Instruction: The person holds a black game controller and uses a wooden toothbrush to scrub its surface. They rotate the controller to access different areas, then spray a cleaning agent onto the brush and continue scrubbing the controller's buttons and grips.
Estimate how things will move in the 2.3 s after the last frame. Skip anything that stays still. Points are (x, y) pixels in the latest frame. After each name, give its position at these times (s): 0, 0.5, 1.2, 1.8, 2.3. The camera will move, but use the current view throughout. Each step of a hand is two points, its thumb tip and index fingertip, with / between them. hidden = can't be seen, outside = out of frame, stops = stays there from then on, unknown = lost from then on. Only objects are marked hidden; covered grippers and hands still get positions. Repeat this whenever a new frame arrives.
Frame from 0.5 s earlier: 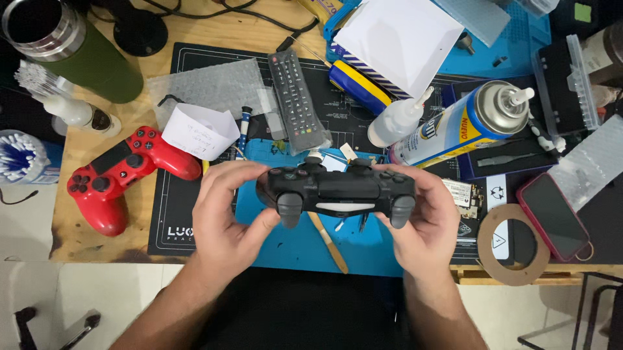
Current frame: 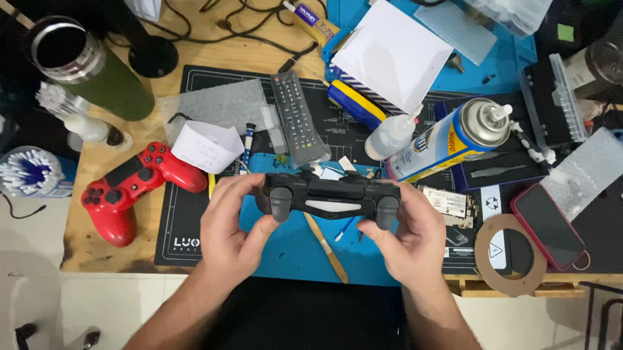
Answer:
black game controller: (331, 195) (333, 207) (317, 197) (317, 188) (312, 218)
left hand: (275, 213)/(259, 178) (297, 237)/(288, 193) (302, 266)/(285, 230) (315, 272)/(300, 240) (272, 245)/(267, 210)
right hand: (365, 223)/(383, 186) (374, 207)/(394, 168) (385, 223)/(403, 199) (359, 243)/(354, 204) (389, 234)/(370, 209)

